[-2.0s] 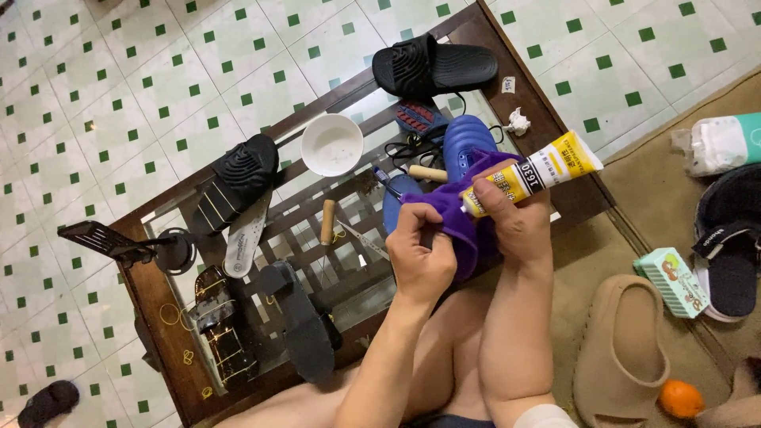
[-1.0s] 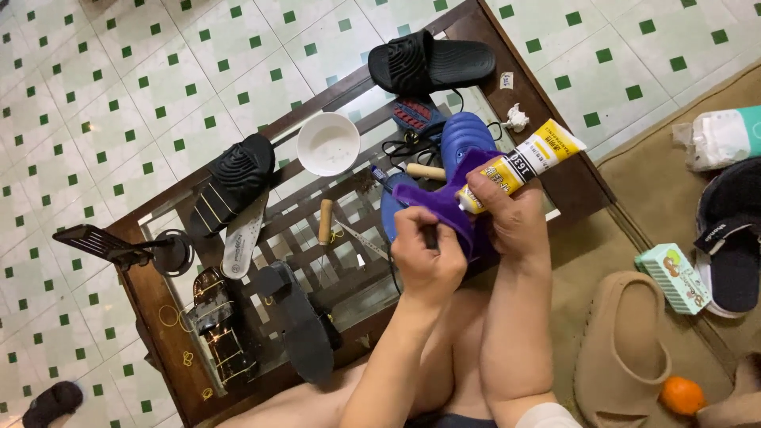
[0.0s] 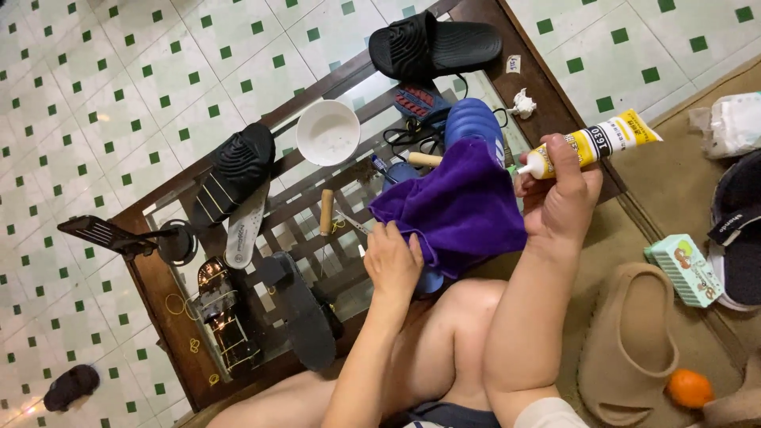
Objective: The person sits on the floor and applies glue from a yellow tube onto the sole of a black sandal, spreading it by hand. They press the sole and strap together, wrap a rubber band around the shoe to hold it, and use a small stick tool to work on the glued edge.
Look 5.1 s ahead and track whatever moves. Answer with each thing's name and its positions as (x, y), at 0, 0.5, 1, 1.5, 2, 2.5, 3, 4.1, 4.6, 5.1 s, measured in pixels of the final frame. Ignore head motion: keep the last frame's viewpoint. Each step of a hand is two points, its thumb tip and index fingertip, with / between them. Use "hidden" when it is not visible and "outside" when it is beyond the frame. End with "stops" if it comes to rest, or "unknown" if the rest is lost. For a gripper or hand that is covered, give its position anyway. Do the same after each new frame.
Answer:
yellow and white glue tube: (592, 144) (594, 146) (611, 148) (681, 166) (635, 147) (444, 166) (413, 190) (408, 190) (425, 186) (427, 185)
purple towel: (458, 209) (462, 210) (467, 208) (546, 139) stops
small white glue cap: hidden hidden hidden hidden hidden (347, 237) (360, 240) (361, 238) (362, 238) (366, 231)
left hand: (415, 238)/(394, 225) (409, 238)/(397, 236) (413, 224)/(401, 228) (545, 114)/(542, 91) (370, 239)/(354, 256) (353, 242)/(349, 231) (361, 240)/(356, 229) (363, 236)/(359, 229) (364, 238)/(358, 231) (351, 230)/(373, 242)
right hand: (560, 134)/(553, 142) (561, 135)/(555, 142) (583, 137)/(576, 143) (668, 150)/(653, 147) (616, 135)/(605, 133) (425, 165)/(417, 172) (398, 187)/(386, 194) (393, 189)/(383, 197) (400, 187)/(394, 192) (391, 190)/(394, 192)

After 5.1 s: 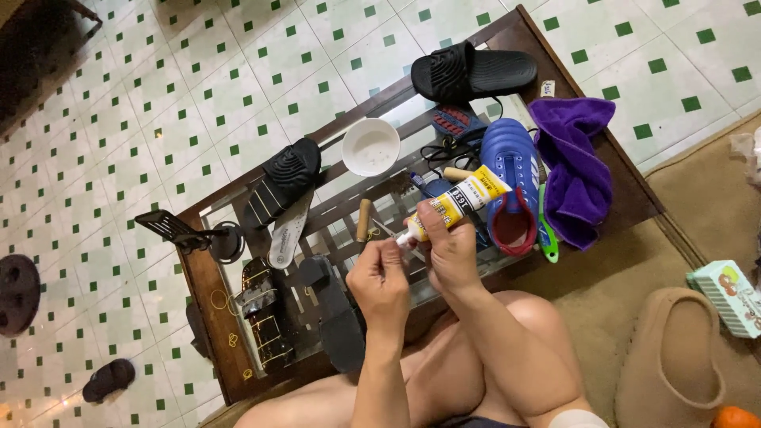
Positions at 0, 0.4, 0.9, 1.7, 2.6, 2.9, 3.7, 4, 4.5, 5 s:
yellow and white glue tube: (459, 202) (448, 203) (410, 214) (409, 205) (387, 252) stops
small white glue cap: (402, 239) (397, 252) (394, 262) hidden hidden hidden (411, 277) stops
black block-heeled sandal: (334, 314) (334, 314) (334, 314) (338, 297) (367, 377) (374, 382) (384, 378) (388, 361) (404, 306) (402, 317)
left hand: (388, 238)/(407, 251) (390, 238)/(398, 254) (357, 265)/(345, 259) (350, 289)/(318, 292) (385, 385)/(380, 374) (385, 400)/(388, 368) (399, 408)/(391, 348) (393, 378)/(396, 351) (395, 375)/(379, 340) (420, 369)/(413, 350)
right hand: (426, 204)/(427, 206) (410, 207)/(414, 211) (389, 233)/(400, 223) (403, 220)/(418, 218) (365, 321)/(335, 301) (377, 368)/(331, 325) (387, 336)/(346, 340) (368, 312)/(330, 290) (372, 223)/(352, 226) (359, 242)/(357, 261)

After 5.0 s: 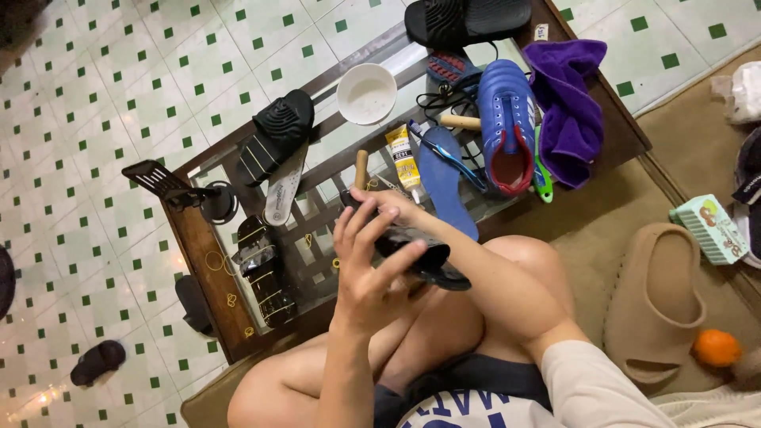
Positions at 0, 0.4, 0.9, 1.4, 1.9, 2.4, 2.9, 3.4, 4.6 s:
black block-heeled sandal: (407, 244) (404, 250) (291, 248) (301, 275) (308, 288) (319, 262) (323, 255) (320, 248) (295, 308)
left hand: (433, 264)/(427, 241) (440, 271)/(437, 267) (204, 287)/(226, 288) (209, 304)/(209, 303) (238, 298)/(224, 297) (245, 286)/(252, 274) (252, 292)/(260, 278) (250, 282)/(258, 272) (330, 268)/(302, 260)
right hand: (360, 186)/(358, 206) (361, 191)/(359, 209) (356, 239)/(338, 201) (366, 277)/(361, 227) (352, 320)/(350, 259) (359, 281)/(357, 222) (392, 248)/(371, 208) (379, 229)/(379, 146) (347, 251)/(343, 244)

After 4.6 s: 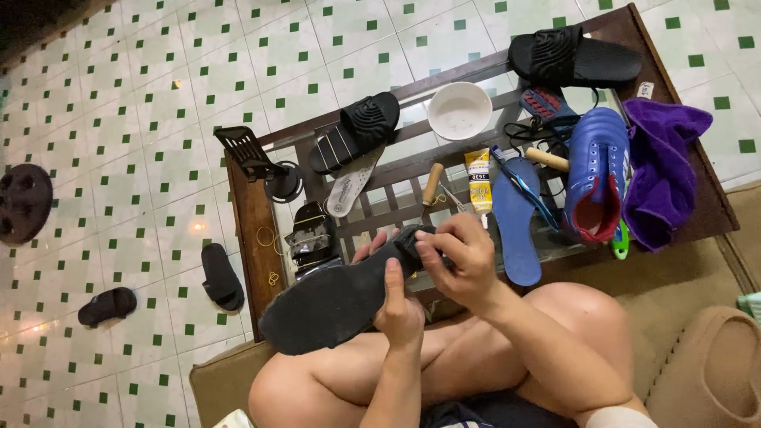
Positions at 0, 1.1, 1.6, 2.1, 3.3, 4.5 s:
black block-heeled sandal: (353, 292) (352, 308) (349, 285) (345, 254) (353, 247) (371, 264)
left hand: (392, 262)/(364, 247) (400, 275)/(385, 251) (397, 260)/(377, 244) (375, 238)/(361, 226) (400, 270)/(405, 236) (383, 270)/(389, 238)
right hand: (419, 248)/(414, 240) (441, 282)/(426, 248) (430, 271)/(419, 239) (407, 267)/(408, 232) (408, 270)/(419, 237) (400, 276)/(399, 240)

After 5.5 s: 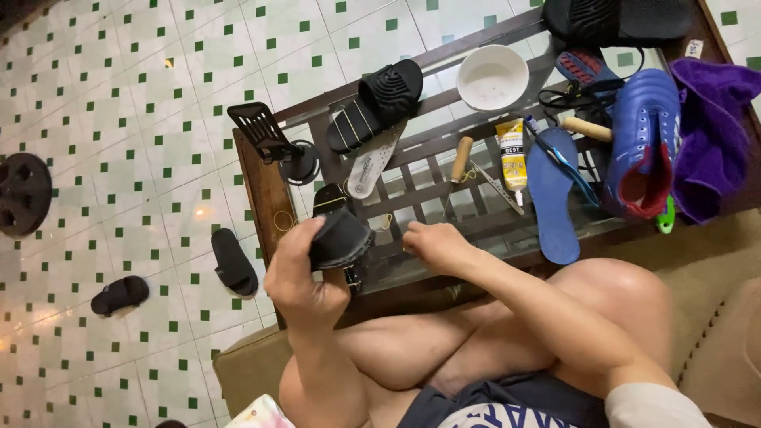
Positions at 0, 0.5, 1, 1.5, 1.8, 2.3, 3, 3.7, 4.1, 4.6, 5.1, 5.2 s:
black block-heeled sandal: (333, 244) (319, 239) (351, 234) (404, 249) (406, 247) (397, 236) (403, 241) (404, 255) (420, 276) stops
yellow rubber band: hidden (428, 222) (448, 232) (429, 210) (435, 219) (432, 217) (439, 219) (445, 221) hidden hidden hidden hidden
left hand: (328, 239)/(325, 218) (330, 241)/(361, 222) (347, 246)/(381, 217) (395, 265)/(413, 228) (402, 269)/(421, 231) (401, 253)/(415, 232) (405, 258)/(416, 228) (398, 265)/(403, 225) (392, 269)/(401, 225) (393, 263)/(393, 218) (399, 263)/(397, 228) (398, 262)/(396, 226)
right hand: (411, 248)/(417, 247) (424, 205)/(427, 209) (440, 212)/(428, 213) (428, 274)/(420, 228) (431, 267)/(426, 232) (441, 286)/(424, 232) (439, 277)/(423, 224) (454, 233)/(422, 211) (450, 257)/(412, 211) (432, 262)/(410, 230) (430, 262)/(420, 234) (431, 263)/(422, 237)

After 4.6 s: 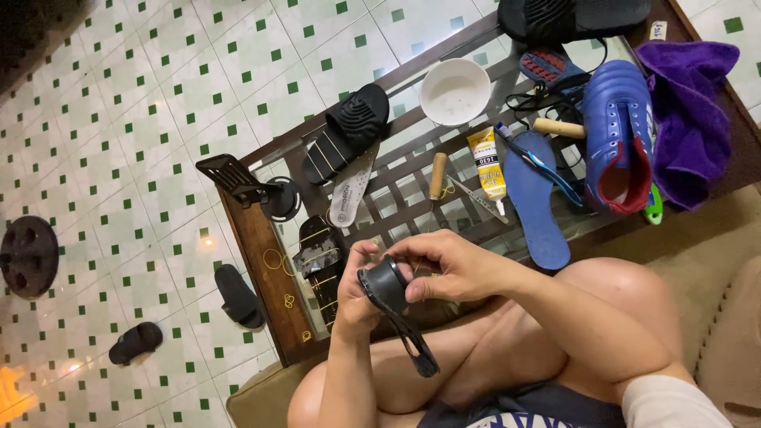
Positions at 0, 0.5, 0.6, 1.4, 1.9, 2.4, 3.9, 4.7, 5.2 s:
left hand: (372, 298)/(370, 247) (379, 297)/(376, 256) (376, 296)/(374, 255) (371, 289)/(369, 264) (386, 261)/(390, 230) (369, 258)/(386, 224) (381, 268)/(403, 246) (377, 277)/(390, 241) (385, 305)/(384, 260)
right hand: (405, 299)/(383, 265) (403, 301)/(393, 269) (404, 301)/(396, 271) (401, 302)/(400, 274) (402, 266)/(399, 246) (410, 255)/(396, 239) (417, 292)/(399, 245) (418, 299)/(397, 238) (423, 294)/(408, 279)

